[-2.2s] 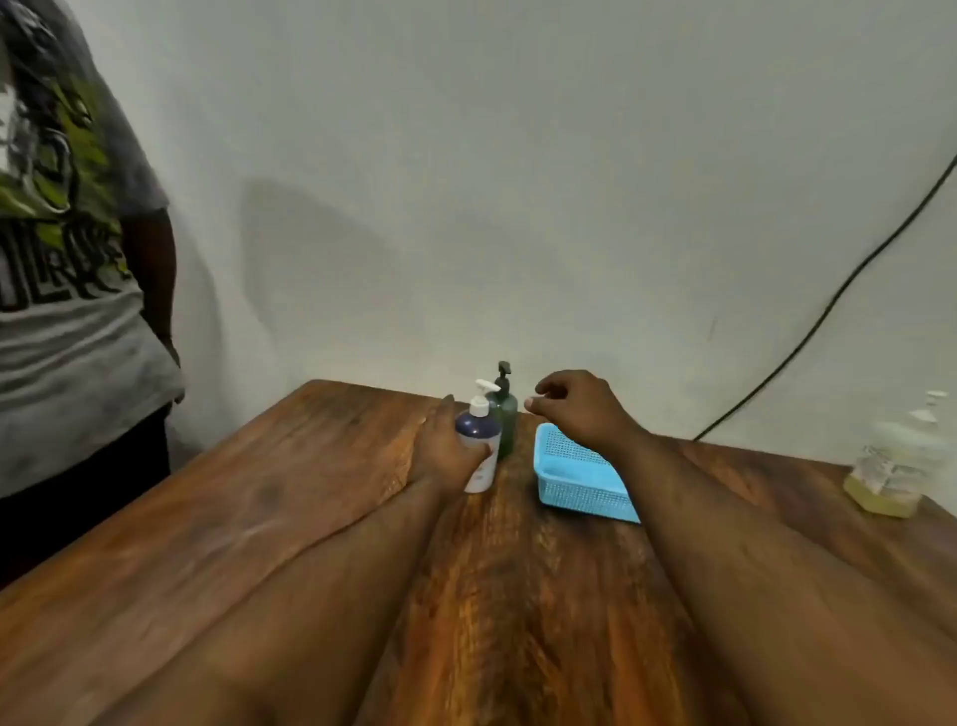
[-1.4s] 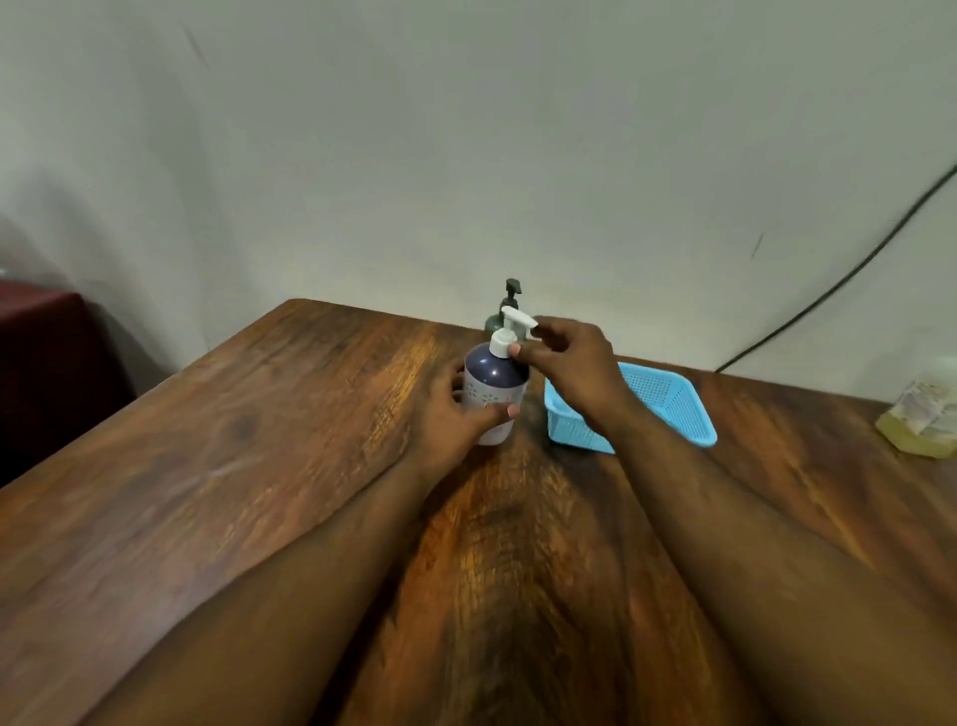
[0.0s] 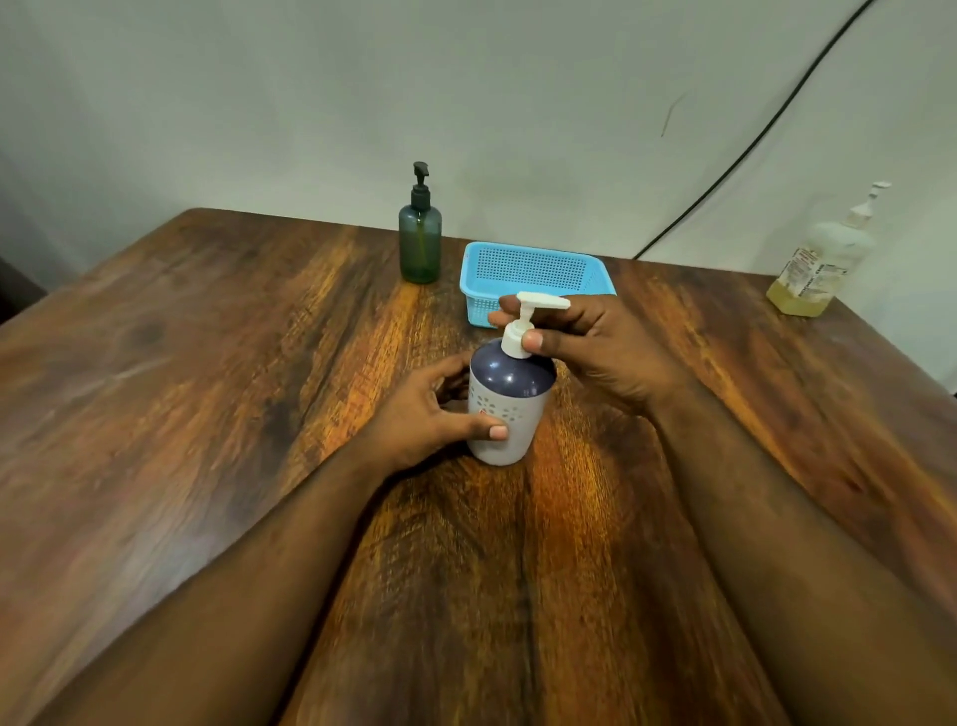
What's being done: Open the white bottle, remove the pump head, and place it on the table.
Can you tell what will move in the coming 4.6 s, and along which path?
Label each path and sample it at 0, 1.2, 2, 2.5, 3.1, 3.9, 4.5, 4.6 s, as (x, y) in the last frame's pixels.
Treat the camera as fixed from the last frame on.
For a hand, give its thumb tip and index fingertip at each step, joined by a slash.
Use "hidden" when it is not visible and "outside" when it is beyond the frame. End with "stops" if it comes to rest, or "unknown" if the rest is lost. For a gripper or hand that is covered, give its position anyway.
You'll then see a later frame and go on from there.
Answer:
small white pump head: (519, 335) (524, 331) (527, 333) (541, 307) (533, 287) (436, 232) (366, 431) (369, 434)
left hand: (496, 436)/(495, 367) (502, 433)/(499, 364) (505, 430)/(500, 363) (504, 431)/(503, 363) (505, 431)/(502, 365) (421, 413)/(417, 342) (313, 464)/(313, 410) (313, 464)/(311, 411)
right hand: (526, 345)/(506, 306) (511, 351)/(544, 278) (531, 323)/(544, 273) (531, 322)/(550, 247) (523, 285)/(540, 216) (424, 258)/(406, 167) (364, 441)/(335, 429) (372, 443)/(338, 428)

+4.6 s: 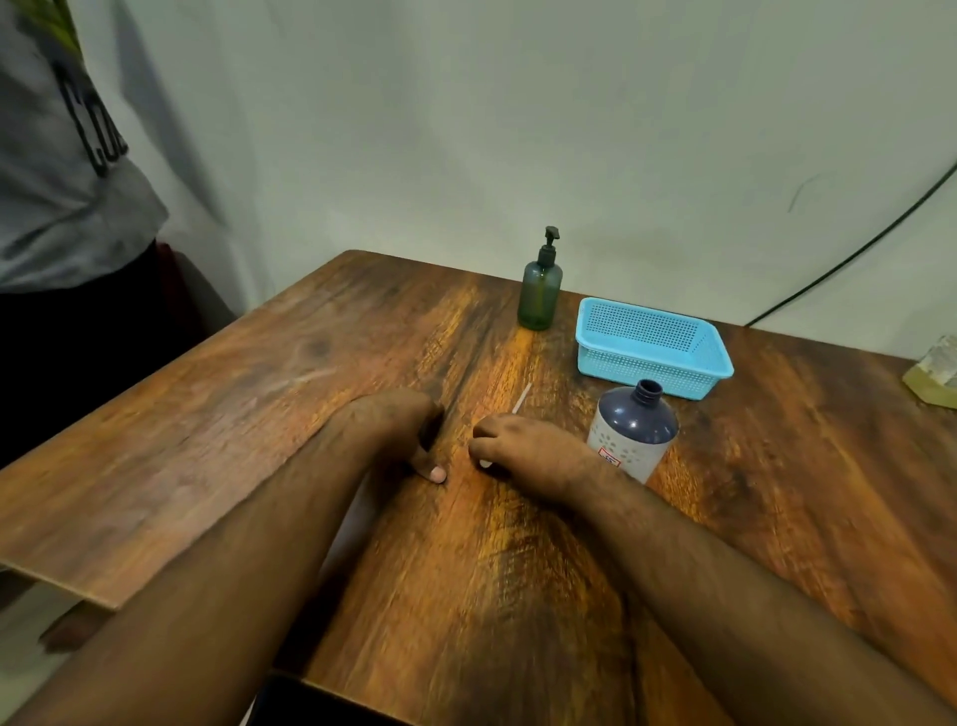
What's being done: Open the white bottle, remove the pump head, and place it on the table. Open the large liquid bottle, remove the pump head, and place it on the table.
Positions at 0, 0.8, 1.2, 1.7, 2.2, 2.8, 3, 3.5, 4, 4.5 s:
small white pump head: (487, 458) (524, 448) stops
large translucent bottle of yellow liquid: (938, 373) (938, 373) (938, 373) (938, 373) outside outside (927, 411) (781, 498) (780, 507) (765, 484)
long pump head with cream collar: outside outside outside outside outside outside outside (844, 421) (833, 432) (835, 407)
left hand: (439, 476)/(438, 430) (533, 364)/(521, 333) (852, 319)/(858, 260) (895, 424)/(887, 391) (865, 442)/(851, 400) (884, 436)/(866, 390) (903, 477)/(876, 398) (793, 519)/(799, 453) (804, 557)/(774, 449) (745, 479)/(748, 442)
right hand: (493, 466)/(466, 448) (590, 381)/(543, 346) (936, 376)/(902, 334) outside (938, 372)/outside (939, 398)/outside (920, 431)/outside (770, 540)/(833, 496) (912, 449)/(902, 417) (827, 413)/(828, 390)

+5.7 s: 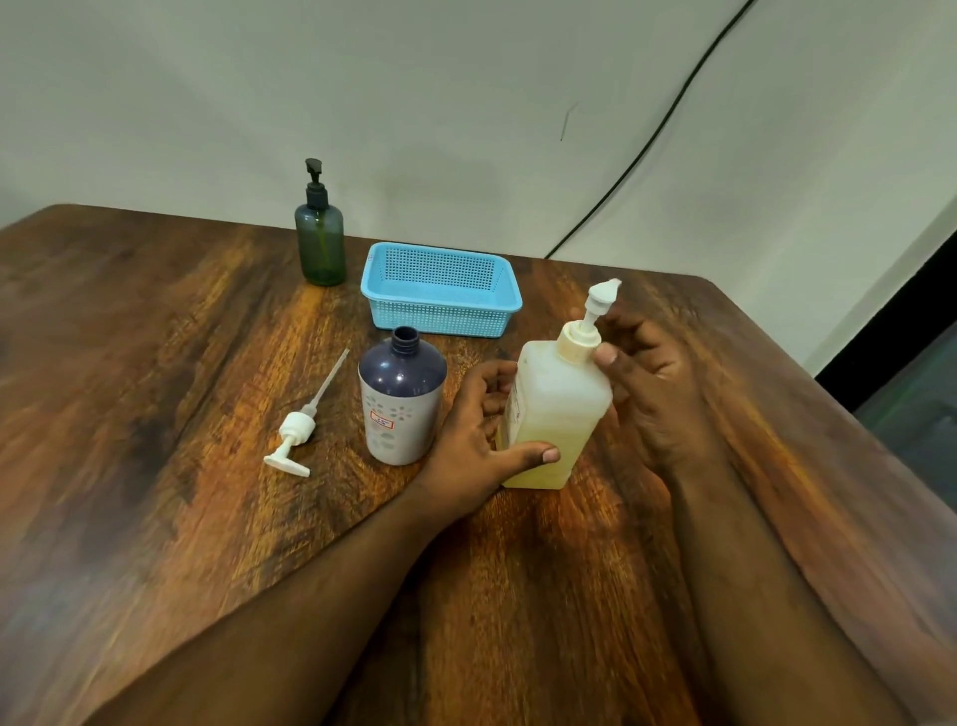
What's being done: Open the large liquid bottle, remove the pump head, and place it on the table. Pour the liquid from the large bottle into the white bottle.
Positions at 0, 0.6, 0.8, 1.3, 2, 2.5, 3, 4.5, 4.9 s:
long pump head with cream collar: (579, 338) (580, 337) (580, 336) (585, 326) (634, 255) (681, 216) (750, 202) (631, 437) (635, 448)
right hand: (583, 352)/(593, 313) (582, 352)/(577, 302) (564, 357)/(576, 299) (583, 339)/(599, 266) (621, 257)/(618, 234) (667, 222)/(662, 199) (730, 206)/(734, 180) (633, 465)/(607, 448) (634, 464)/(590, 443)

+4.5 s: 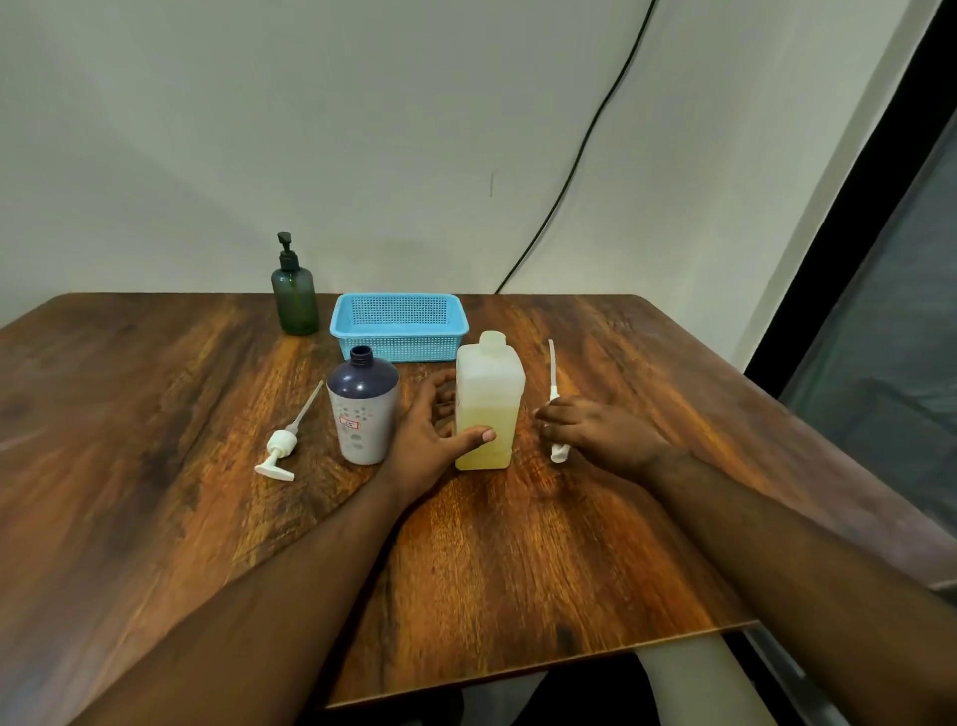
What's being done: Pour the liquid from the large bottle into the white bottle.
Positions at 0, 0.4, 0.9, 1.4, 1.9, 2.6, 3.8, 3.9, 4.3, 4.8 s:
large translucent bottle of yellow liquid: (487, 404) (487, 403) (488, 403) (476, 398) (449, 373) (435, 351) (435, 342) stops
long pump head with cream collar: (556, 416) (564, 427) (576, 431) stops
left hand: (492, 436)/(460, 374) (489, 435)/(458, 374) (492, 424)/(453, 363) (381, 408)/(368, 371) (386, 407)/(347, 352) (381, 409)/(348, 347) stops
right hand: (565, 442)/(541, 431) (568, 443)/(530, 431) (532, 418)/(519, 357) (454, 421)/(491, 356) (442, 392)/(442, 319) (430, 369)/(409, 293) (437, 366)/(403, 286) stops

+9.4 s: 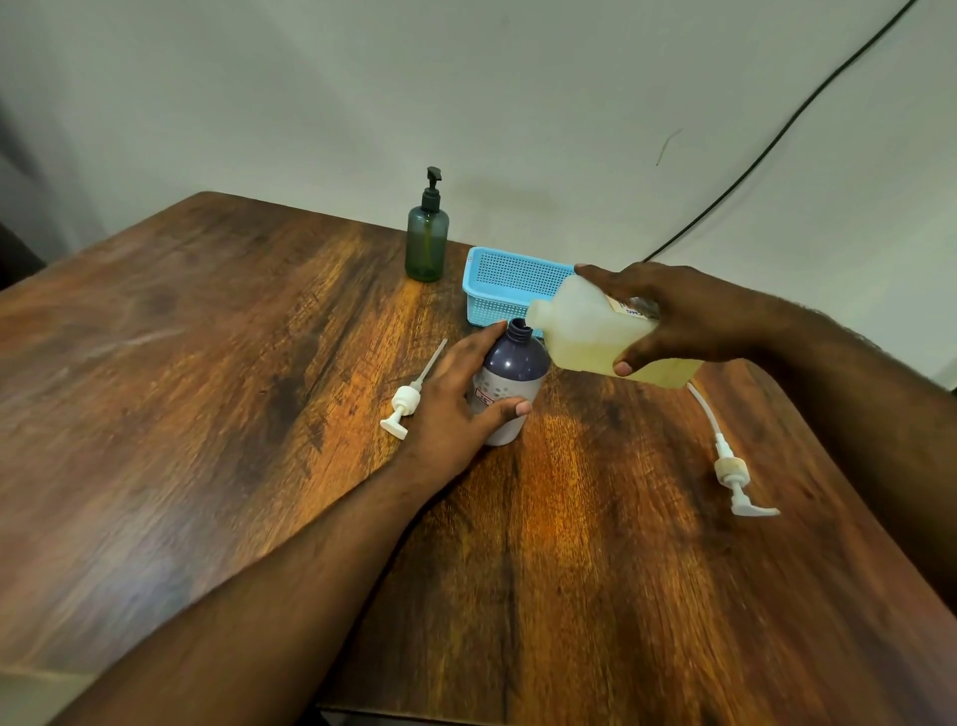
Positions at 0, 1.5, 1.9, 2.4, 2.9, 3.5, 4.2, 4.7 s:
large translucent bottle of yellow liquid: (613, 332) (612, 334) (613, 333) (613, 333) (614, 331) (616, 329) (612, 354) (623, 390)
right hand: (610, 361)/(580, 257) (611, 360)/(581, 260) (611, 361)/(581, 258) (612, 361)/(581, 257) (612, 359)/(580, 256) (613, 358)/(579, 257) (605, 376)/(599, 272) (600, 410)/(656, 335)

